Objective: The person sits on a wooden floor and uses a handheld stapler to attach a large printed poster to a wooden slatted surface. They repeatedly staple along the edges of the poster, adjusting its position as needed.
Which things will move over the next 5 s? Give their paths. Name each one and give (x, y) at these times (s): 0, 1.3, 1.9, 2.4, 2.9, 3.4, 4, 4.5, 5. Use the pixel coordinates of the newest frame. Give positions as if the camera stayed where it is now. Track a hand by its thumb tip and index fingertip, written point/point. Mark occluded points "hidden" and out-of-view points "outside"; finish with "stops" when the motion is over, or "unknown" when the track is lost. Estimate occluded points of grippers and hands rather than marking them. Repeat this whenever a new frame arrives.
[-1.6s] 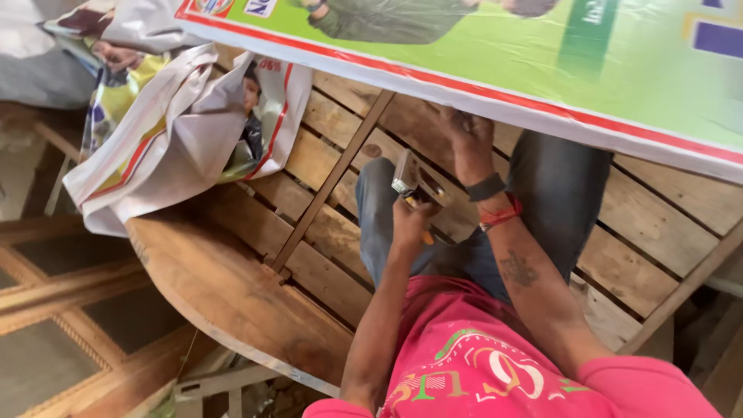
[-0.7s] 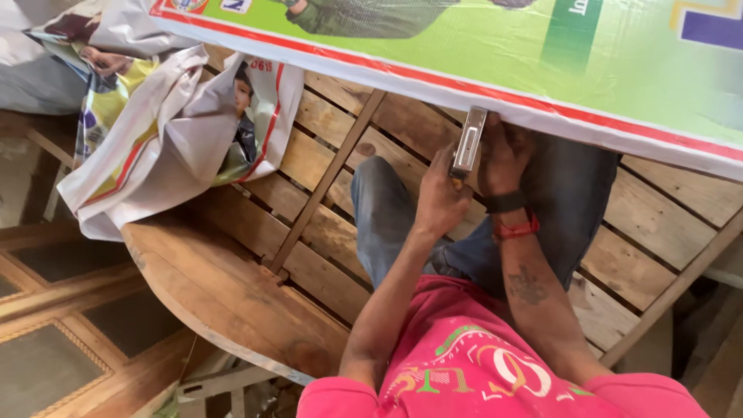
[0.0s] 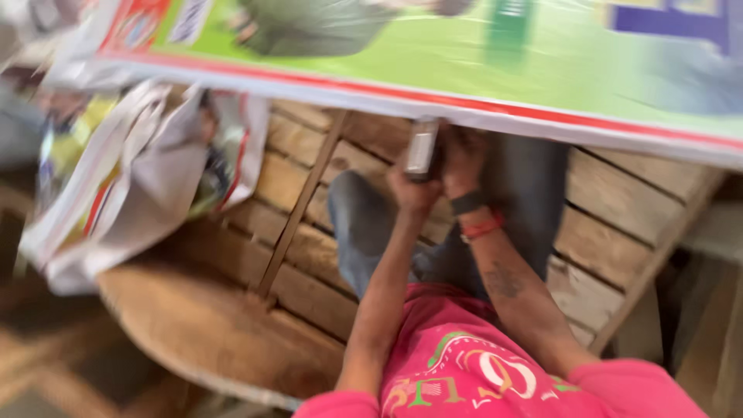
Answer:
metal staple gun with yellow handle: (423, 149) (390, 206) (400, 201) (391, 201) (400, 205) (399, 203) (407, 202) (397, 156) (365, 129)
large printed poster on wooden frame: (453, 56) (442, 52) (481, 2) (473, 26) (469, 21) (480, 19) (445, 44) (414, 41) (409, 40)
left hand: (441, 165)/(425, 140) (408, 196)/(415, 200) (414, 192)/(417, 195) (410, 200)/(413, 195) (417, 206)/(418, 200) (418, 205)/(415, 194) (433, 201)/(430, 194) (396, 172)/(400, 161) (378, 142)/(384, 131)
right hand: (446, 124)/(443, 121) (469, 120)/(477, 100) (367, 69)/(363, 46) (337, 80)/(315, 73) (491, 114)/(455, 110) (438, 70)/(403, 78) (424, 157)/(397, 157) (622, 160)/(601, 157) (569, 197)/(587, 156)

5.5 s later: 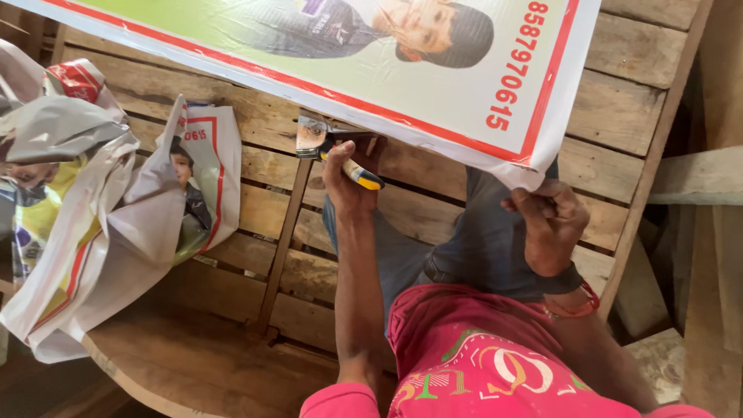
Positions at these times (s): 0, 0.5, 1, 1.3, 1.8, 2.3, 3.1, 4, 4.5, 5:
metal staple gun with yellow handle: (337, 142) (336, 143) (337, 137) (341, 137) (337, 148) (352, 166) (382, 166) (382, 172) (381, 174) (383, 178)
large printed poster on wooden frame: (360, 52) (372, 59) (372, 56) (376, 53) (391, 68) (388, 72) (369, 73) (368, 77) (367, 72) (373, 73)
left hand: (346, 146)/(349, 124) (348, 142)/(352, 139) (350, 135)/(355, 133) (349, 133)/(356, 130) (348, 156)/(354, 145) (355, 175)/(363, 151) (391, 171)/(399, 146) (382, 181)/(392, 160) (381, 184)/(389, 162) (382, 184)/(393, 166)
right hand: (520, 190)/(528, 189) (524, 171)/(526, 167) (542, 180)/(538, 178) (541, 176)/(540, 178) (535, 182)/(551, 169) (532, 192)/(547, 177) (526, 184)/(532, 177) (513, 201)/(526, 190) (517, 192)/(511, 192) (520, 189)/(526, 190)

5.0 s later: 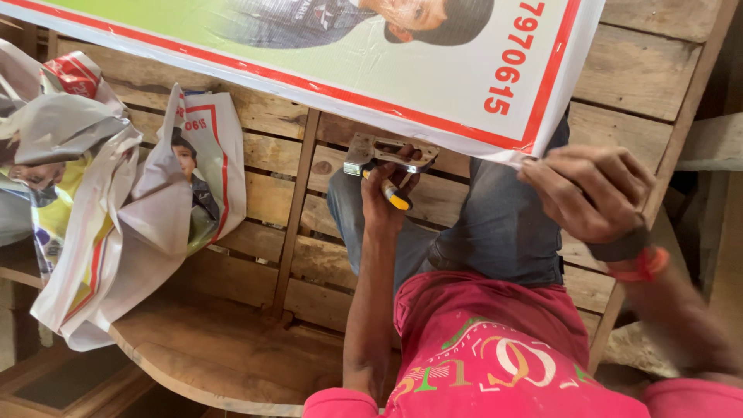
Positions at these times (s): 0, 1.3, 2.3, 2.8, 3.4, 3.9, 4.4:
metal staple gun with yellow handle: (387, 160) (393, 162) (396, 177) (407, 187) (423, 206) (470, 222) (471, 216)
large printed poster on wooden frame: (366, 52) (367, 48) (380, 57) (381, 62) (385, 63) (394, 58) (406, 59)
left hand: (385, 168)/(396, 147) (391, 168)/(404, 153) (399, 188)/(410, 168) (412, 206)/(415, 178) (432, 250)/(428, 211) (453, 259)/(459, 199) (463, 252)/(460, 198)
right hand: (530, 170)/(535, 172) (535, 156)/(530, 147) (527, 164)/(543, 159) (534, 172)/(551, 184) (533, 173)/(549, 184) (532, 163)/(558, 180) (532, 167)/(555, 179)

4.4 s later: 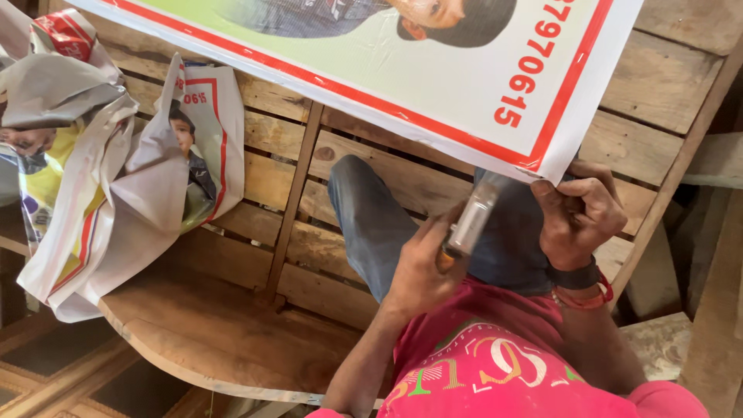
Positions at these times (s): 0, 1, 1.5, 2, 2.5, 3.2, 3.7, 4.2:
metal staple gun with yellow handle: (470, 221) (485, 228) (471, 229) (423, 222) (308, 229) (350, 241) stops
large printed poster on wooden frame: (418, 52) (442, 63) (438, 60) (447, 57) (433, 49) (414, 41) (432, 15) (453, 20)
left hand: (459, 258)/(461, 203) (473, 262)/(466, 206) (466, 247)/(457, 219) (430, 241)/(412, 229) (334, 230)/(308, 241) (418, 206)/(386, 169) (403, 137)/(362, 132) (354, 207)/(365, 186)
right hand: (537, 177)/(558, 190) (525, 190)/(547, 197) (510, 196)/(528, 210) (520, 191)/(535, 205) (504, 195)/(513, 182) (500, 182)/(496, 167) outside outside

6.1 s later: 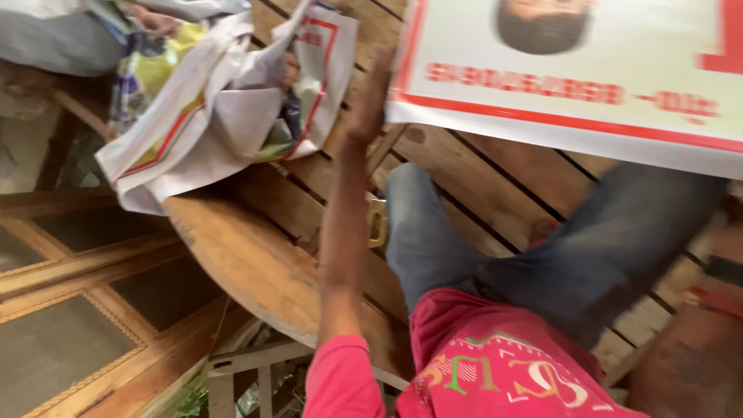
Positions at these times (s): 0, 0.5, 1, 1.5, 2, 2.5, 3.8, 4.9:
metal staple gun with yellow handle: (377, 222) (377, 222) (377, 222) (377, 222) (377, 222) (377, 222) (373, 222) (387, 122)
large printed poster on wooden frame: (575, 70) (541, 84) (543, 69) (540, 69) (544, 60) (538, 56) (504, 49) (520, 49)
left hand: (381, 63)/(394, 41) (414, 141)/(408, 128) (407, 148)/(391, 115) (427, 134)/(407, 116) (414, 117)/(407, 107) (446, 124)/(422, 106) (378, 212)/(369, 198) (378, 168)/(370, 110)
right hand: outside/(737, 172) (445, 193)/(478, 166) (443, 127)/(442, 112) (449, 120)/(442, 107) (459, 97)/(452, 102) (445, 122)/(416, 114) (434, 100)/(404, 90) (440, 102)/(416, 91)

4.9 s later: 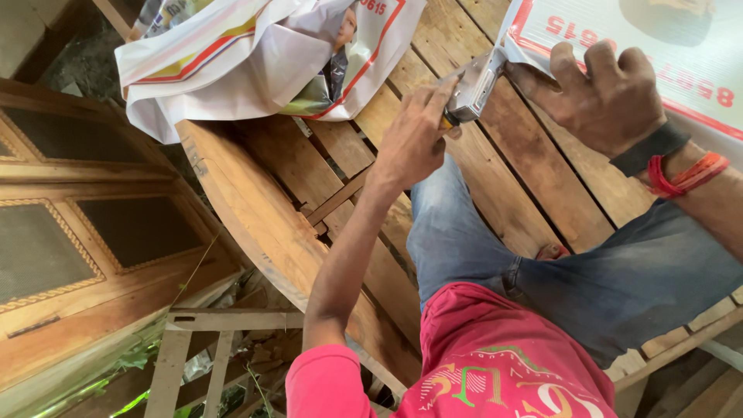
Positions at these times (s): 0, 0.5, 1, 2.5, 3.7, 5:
metal staple gun with yellow handle: (472, 89) (474, 87) (474, 88) (375, 215) (390, 214) hidden
large printed poster on wooden frame: (650, 41) (652, 48) (648, 50) (660, 49) outside outside
left hand: (435, 140)/(452, 76) (433, 133)/(447, 74) (455, 127)/(442, 92) (439, 131)/(430, 116) (408, 205)/(385, 206) outside
right hand: (539, 80)/(518, 62) (542, 76)/(531, 66) (541, 85)/(541, 83) (521, 49)/(527, 42) (665, 42)/outside outside

